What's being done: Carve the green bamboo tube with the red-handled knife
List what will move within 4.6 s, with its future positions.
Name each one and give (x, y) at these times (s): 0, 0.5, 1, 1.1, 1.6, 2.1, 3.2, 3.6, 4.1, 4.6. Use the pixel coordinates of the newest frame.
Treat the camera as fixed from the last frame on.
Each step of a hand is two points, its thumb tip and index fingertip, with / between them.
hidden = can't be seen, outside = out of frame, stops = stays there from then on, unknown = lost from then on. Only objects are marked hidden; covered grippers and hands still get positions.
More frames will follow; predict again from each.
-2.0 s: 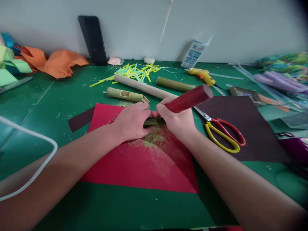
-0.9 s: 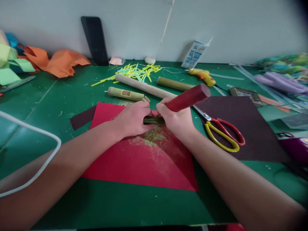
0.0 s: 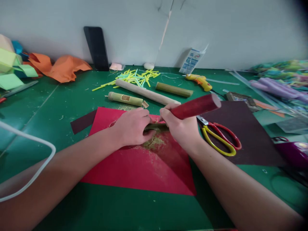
red-handled carving knife: (190, 109) (187, 113) (185, 113) (185, 113) (188, 113) (186, 115) (184, 114) (185, 112) stops
right hand: (162, 110)/(165, 119) (160, 114)/(162, 123) (159, 115)/(161, 123) (159, 115)/(162, 123) (161, 113)/(163, 122) (160, 114)/(162, 123) (159, 114)/(161, 122) (158, 118)/(163, 126) (159, 113)/(161, 120) (159, 113)/(161, 120)

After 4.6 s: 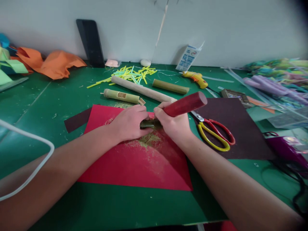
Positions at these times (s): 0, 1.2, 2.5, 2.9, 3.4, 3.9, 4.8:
red-handled carving knife: (180, 107) (174, 106) (178, 105) stops

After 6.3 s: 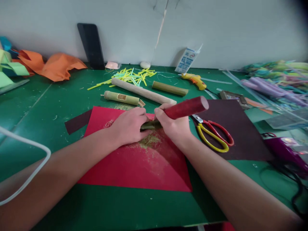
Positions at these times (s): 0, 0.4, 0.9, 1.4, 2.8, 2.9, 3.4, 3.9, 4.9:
red-handled carving knife: (180, 110) (179, 110) (175, 110) (177, 108) (179, 104) (179, 105) (186, 107) (180, 107) (173, 116)
right hand: (156, 110)/(159, 119) (155, 111)/(158, 119) (153, 111)/(158, 118) (156, 113)/(161, 120) (157, 111)/(161, 117) (157, 111)/(161, 117) (157, 108)/(160, 117) (156, 110)/(160, 120) (147, 115)/(150, 123)

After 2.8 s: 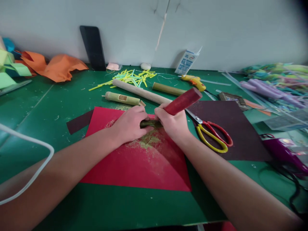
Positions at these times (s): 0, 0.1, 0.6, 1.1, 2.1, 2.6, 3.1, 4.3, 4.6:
red-handled carving knife: (178, 105) (178, 105) (185, 107) (180, 108) (173, 116) (171, 116) (173, 116) (185, 111) (182, 111)
right hand: (157, 112)/(161, 118) (157, 112)/(161, 118) (157, 109)/(160, 117) (156, 111)/(160, 120) (147, 116)/(150, 123) (144, 117)/(147, 122) (149, 115)/(151, 122) (158, 111)/(160, 120) (157, 112)/(160, 121)

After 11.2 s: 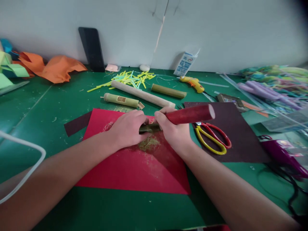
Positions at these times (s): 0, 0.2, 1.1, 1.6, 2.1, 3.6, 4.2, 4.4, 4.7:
red-handled carving knife: (184, 116) (181, 115) (172, 116) (175, 112) (171, 112) (175, 113) stops
left hand: (149, 132)/(146, 126) (148, 133)/(143, 127) (150, 132)/(144, 126) (149, 132)/(143, 128) stops
right hand: (156, 112)/(159, 122) (153, 113)/(157, 124) (148, 115)/(151, 124) (151, 115)/(155, 124) (149, 114)/(152, 122) (152, 112)/(154, 120) (150, 116)/(156, 125) (152, 117)/(158, 127) (151, 112)/(156, 122)

